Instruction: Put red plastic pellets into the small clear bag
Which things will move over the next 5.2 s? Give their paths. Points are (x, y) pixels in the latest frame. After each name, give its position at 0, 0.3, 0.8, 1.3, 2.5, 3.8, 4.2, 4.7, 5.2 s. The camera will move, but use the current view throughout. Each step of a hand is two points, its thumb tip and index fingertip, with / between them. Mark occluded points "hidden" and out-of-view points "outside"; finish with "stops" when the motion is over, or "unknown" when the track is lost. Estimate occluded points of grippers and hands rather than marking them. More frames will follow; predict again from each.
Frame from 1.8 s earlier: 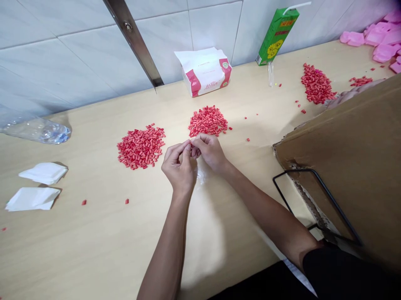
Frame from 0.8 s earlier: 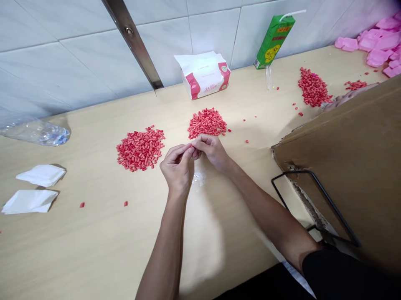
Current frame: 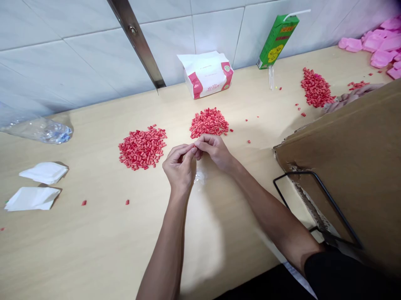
small red plastic pellet: hidden hidden hidden hidden hidden hidden (205, 133) (195, 141) (191, 145)
left hand: (195, 148)/(194, 145) (195, 148)/(193, 146) (198, 151)/(194, 143) (150, 149)/(140, 144) (184, 169)/(184, 162) (186, 169)/(167, 161) (181, 159)/(180, 165) (182, 148)/(185, 150) (187, 148)/(189, 150)
right hand: (194, 142)/(198, 150) (193, 143)/(198, 151) (194, 144)/(197, 151) (210, 126)/(211, 138) (202, 137)/(202, 141) (203, 136)/(202, 139) (206, 132)/(205, 135) (195, 138)/(196, 141) (190, 144)/(193, 145)

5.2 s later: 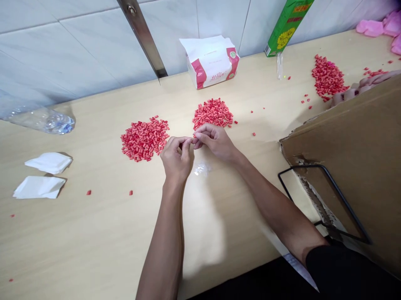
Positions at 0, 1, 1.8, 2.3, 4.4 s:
left hand: (189, 139)/(192, 142) (195, 142)/(196, 141) (198, 143)/(196, 144) (198, 143)/(196, 146) (155, 135)/(150, 133)
right hand: (193, 134)/(196, 136) (194, 136)/(195, 140) (195, 139)/(196, 144) (194, 139)/(197, 144) (221, 107)/(220, 118)

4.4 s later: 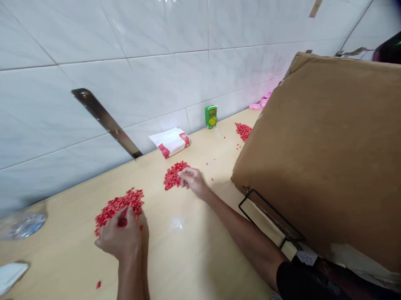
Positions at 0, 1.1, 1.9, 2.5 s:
small red plastic pellet: hidden (186, 175) (172, 192) (168, 202)
left hand: (131, 207)/(127, 207) (175, 223)/(177, 215) (173, 214)/(177, 218) (162, 202)/(165, 203)
right hand: (179, 173)/(181, 179) (186, 176)/(186, 177) (169, 193)/(175, 190) (167, 202)/(172, 199)

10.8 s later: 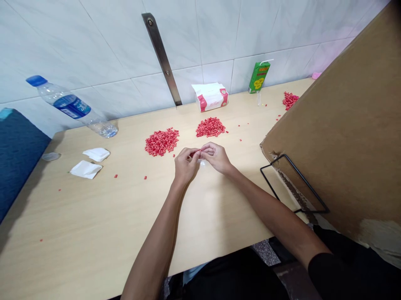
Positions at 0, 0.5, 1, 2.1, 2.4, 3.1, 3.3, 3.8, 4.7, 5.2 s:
small red plastic pellet: hidden hidden hidden (207, 135) (202, 142) (199, 145) stops
left hand: (199, 152)/(201, 151) (177, 140)/(178, 139) (169, 138)/(170, 136) (199, 153)/(201, 157) (196, 149)/(198, 153) (196, 148)/(197, 151) (196, 149)/(197, 152) (198, 149)/(199, 151) stops
right hand: (198, 154)/(201, 151) (222, 137)/(221, 136) (217, 136)/(217, 137) (206, 130)/(211, 132) (201, 140)/(203, 141) (199, 145)/(200, 147) (199, 146)/(200, 147) (197, 146)/(199, 150) stops

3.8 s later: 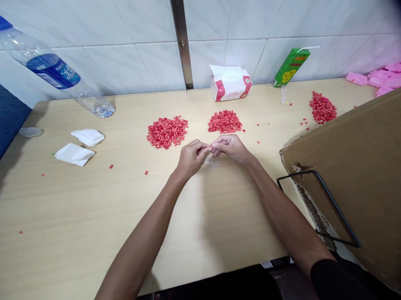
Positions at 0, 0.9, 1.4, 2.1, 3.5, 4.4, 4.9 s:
small red plastic pellet: hidden hidden hidden hidden (226, 131) (217, 143) (217, 145)
left hand: (211, 148)/(211, 150) (213, 150)/(213, 150) (212, 150)/(213, 151) (212, 149)/(210, 149) (208, 159)/(206, 161) (214, 153)/(212, 146) (213, 151)/(211, 150)
right hand: (212, 146)/(212, 148) (213, 147)/(213, 149) (213, 147)/(213, 150) (212, 146)/(211, 149) (226, 128)/(229, 131) (218, 143)/(218, 143) (217, 145)/(217, 143)

